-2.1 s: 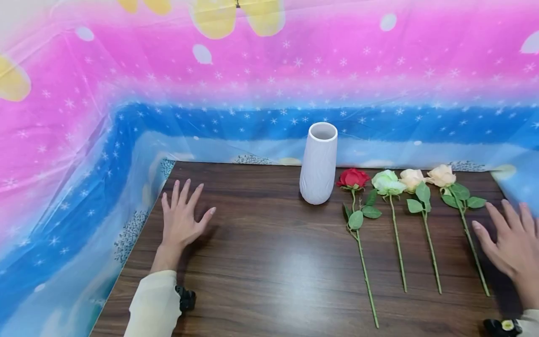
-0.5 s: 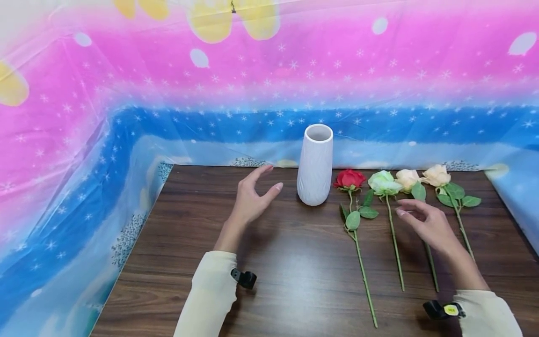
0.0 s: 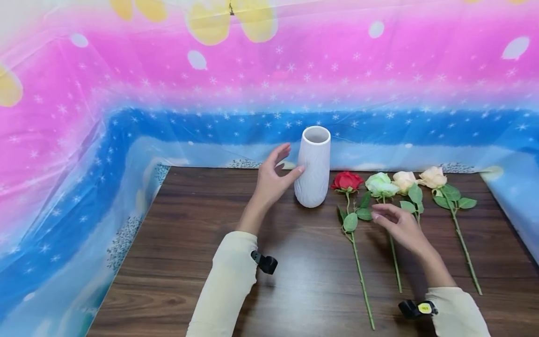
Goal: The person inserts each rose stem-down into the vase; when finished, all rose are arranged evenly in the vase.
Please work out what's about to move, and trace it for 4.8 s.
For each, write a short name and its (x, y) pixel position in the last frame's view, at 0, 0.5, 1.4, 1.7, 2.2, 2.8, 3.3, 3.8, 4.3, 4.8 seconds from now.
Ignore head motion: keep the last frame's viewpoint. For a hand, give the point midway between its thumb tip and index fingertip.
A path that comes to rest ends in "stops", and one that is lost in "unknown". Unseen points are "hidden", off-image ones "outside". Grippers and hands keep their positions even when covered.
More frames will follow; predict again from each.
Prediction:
red rose: (349, 219) (349, 219) (348, 218) (349, 218) (347, 217) (352, 216) (353, 207) (359, 188) (372, 158) (386, 128)
left hand: (291, 155) (306, 145) (310, 143) stops
right hand: (362, 208) (351, 209) (340, 220) (345, 222) (345, 221) (346, 218) (343, 209) (349, 189) (360, 159) (371, 137)

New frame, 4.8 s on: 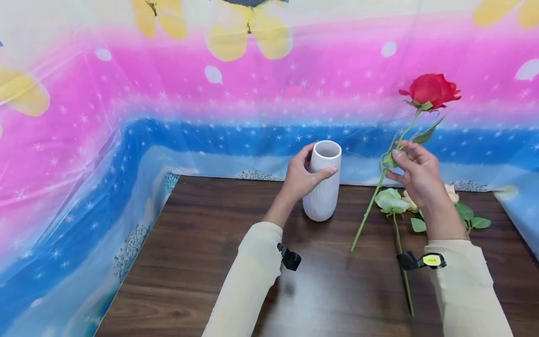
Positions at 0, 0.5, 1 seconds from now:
red rose: (398, 142) (418, 112) (440, 90)
right hand: (383, 151) (402, 121) (426, 97)

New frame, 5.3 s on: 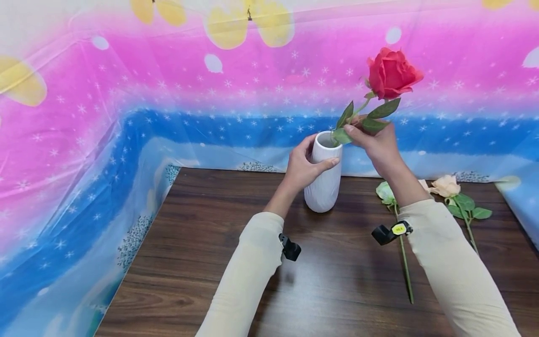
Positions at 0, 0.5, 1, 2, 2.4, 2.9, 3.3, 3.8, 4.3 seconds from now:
red rose: (350, 119) (338, 132) stops
pale green rose: (401, 237) (401, 237) (401, 237) (401, 237) (401, 237) (401, 237) (400, 229) (402, 230) (398, 226)
right hand: (338, 127) (341, 129) (368, 137) (391, 204) (390, 217) (385, 222) (384, 224) (385, 223) (380, 219)

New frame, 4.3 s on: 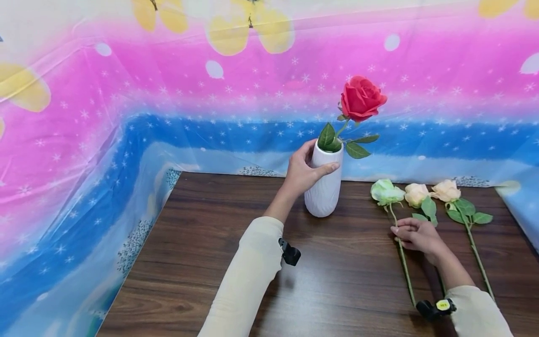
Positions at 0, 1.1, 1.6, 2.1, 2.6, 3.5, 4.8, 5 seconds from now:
pale green rose: (398, 230) (393, 195) (395, 178) (399, 159) (406, 145) (425, 108) (423, 90) (407, 98)
right hand: (380, 224) (381, 190) (382, 173) (388, 155) (395, 141) (418, 101) (409, 88) (397, 94)

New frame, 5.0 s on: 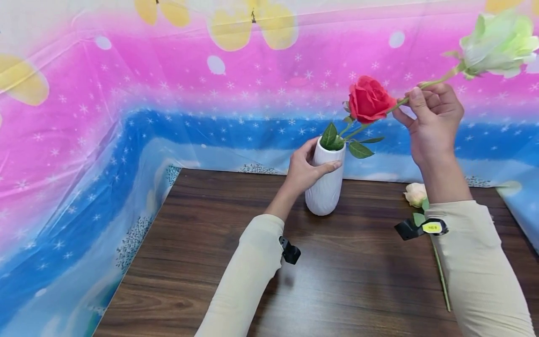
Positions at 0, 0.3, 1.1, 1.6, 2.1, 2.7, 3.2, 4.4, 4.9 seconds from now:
pale green rose: (413, 96) (398, 101) (358, 116) (345, 128) (337, 139) (335, 143) stops
right hand: (402, 92) (387, 100) (341, 118) (329, 133) (332, 133) (339, 139) (358, 160) (421, 226) (417, 227)

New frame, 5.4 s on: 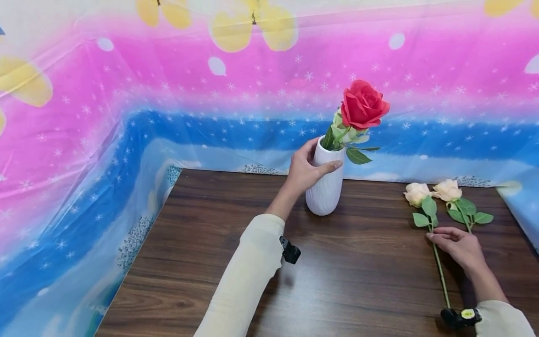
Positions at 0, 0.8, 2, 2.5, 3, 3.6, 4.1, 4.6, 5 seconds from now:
peach rose: (432, 233) (434, 234) (422, 216) (421, 203) (422, 191) (438, 152) (452, 121) (448, 102) (433, 101)
right hand: (415, 231) (420, 229) (407, 207) (406, 195) (404, 184) (419, 150) (436, 118) (436, 100) (417, 99)

